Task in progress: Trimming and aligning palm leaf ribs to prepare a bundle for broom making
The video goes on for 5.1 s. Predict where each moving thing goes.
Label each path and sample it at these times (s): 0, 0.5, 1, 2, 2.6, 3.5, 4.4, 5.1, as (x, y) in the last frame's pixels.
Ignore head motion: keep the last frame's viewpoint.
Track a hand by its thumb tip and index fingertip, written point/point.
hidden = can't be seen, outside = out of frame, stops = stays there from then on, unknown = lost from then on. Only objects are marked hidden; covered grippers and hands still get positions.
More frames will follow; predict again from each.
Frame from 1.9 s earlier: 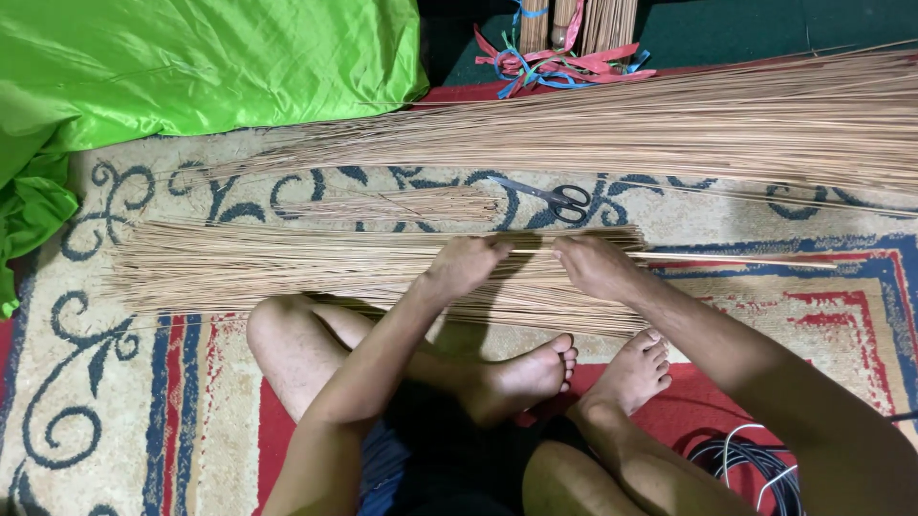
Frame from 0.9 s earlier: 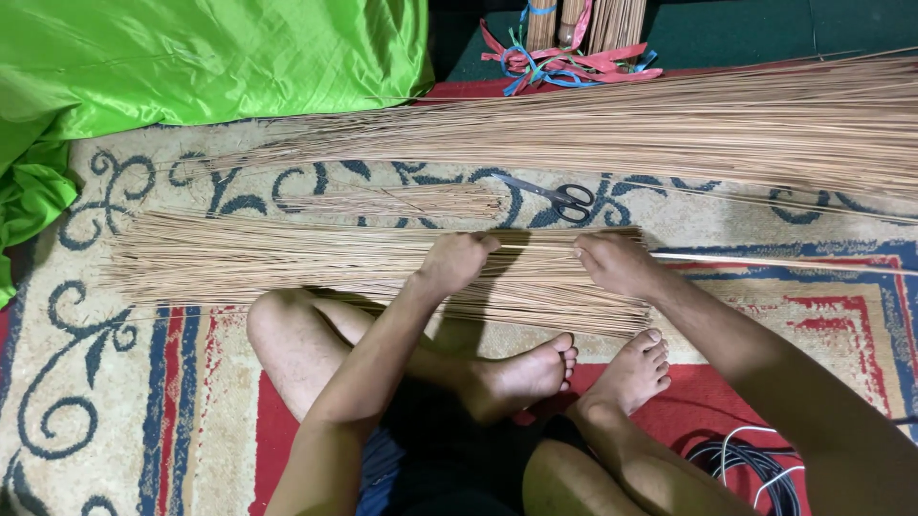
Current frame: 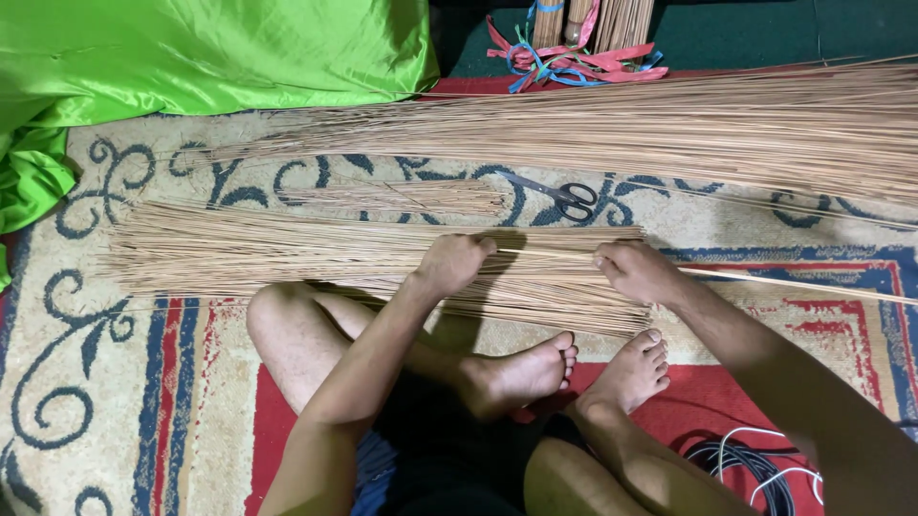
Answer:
few long palm leaf ribs: (703, 272) (679, 272) (688, 276) (596, 259) (579, 257) (572, 258) (573, 260) (582, 263)
black-handled scissors: (556, 195) (556, 195) (556, 195) (554, 197) (509, 199) (485, 197) (493, 207) (493, 209)
left hand: (475, 258)/(483, 255) (506, 259)/(509, 239) (479, 237)/(484, 217) (467, 233)/(473, 222) (463, 225)/(470, 213) (471, 225)/(479, 215) (472, 232)/(480, 223) (478, 231)/(487, 224)
right hand: (601, 267)/(601, 272) (517, 252)/(520, 262) (514, 246)/(506, 258) (572, 216)/(579, 199) (535, 228)/(542, 201) (501, 219)/(516, 193) (509, 221)/(523, 198) (507, 224)/(526, 200)

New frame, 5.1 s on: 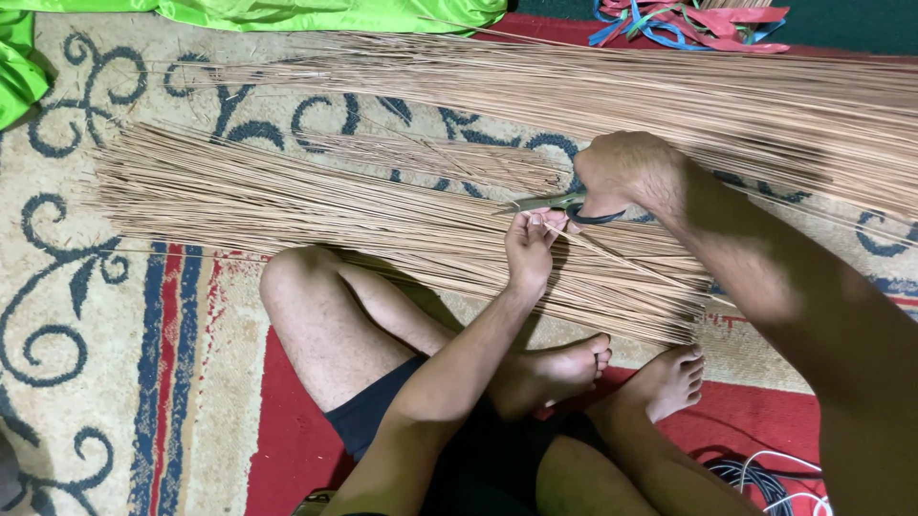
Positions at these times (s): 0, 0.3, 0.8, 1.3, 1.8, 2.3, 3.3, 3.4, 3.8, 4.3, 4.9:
few long palm leaf ribs: (648, 272) (649, 273) (658, 274) (669, 276) (731, 295) (750, 307) (758, 299) (739, 292) (621, 250) (582, 249) (580, 256)
black-handled scissors: (565, 202) (562, 203) (615, 159) (611, 175) (630, 180) stops
left hand: (532, 215)/(543, 208) (532, 218)/(544, 210) (522, 218)/(534, 206) (520, 215)/(530, 204) (473, 187)/(477, 169) (555, 242)/(572, 230) (523, 250)/(527, 246) (555, 259)/(561, 258) (500, 239)/(506, 233) (535, 256)/(548, 252) (528, 262)/(538, 258)
right hand: (579, 223)/(603, 195) (577, 220)/(598, 194) (641, 194)/(649, 183) (616, 201)/(615, 207) (598, 238)/(592, 237) (585, 253)/(575, 251) (619, 266)/(612, 267) (597, 270)/(592, 270) (636, 263)/(634, 265) (607, 267)/(602, 266) (619, 273)/(611, 268)

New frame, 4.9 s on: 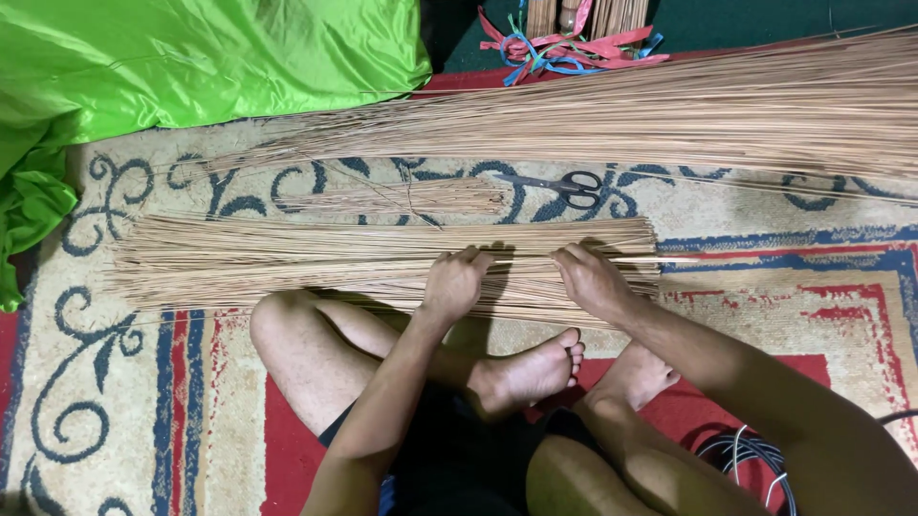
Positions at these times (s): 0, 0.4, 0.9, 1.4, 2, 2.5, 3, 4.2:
few long palm leaf ribs: (524, 258) (501, 257) (500, 262) (501, 262) (501, 263) hidden hidden hidden
left hand: (480, 272)/(488, 268) (452, 266)/(458, 267) (458, 270)/(458, 268) (463, 269)/(462, 267) (460, 268)/(460, 263) (459, 268)/(460, 259) (397, 222)/(408, 190) (408, 207)/(396, 176)
right hand: (560, 266)/(554, 264) (572, 262)/(569, 259) (571, 266)/(571, 261) (576, 264)/(578, 259) (572, 263)/(575, 261) (576, 266)/(577, 257) (533, 251)/(535, 244) (448, 211)/(447, 195)

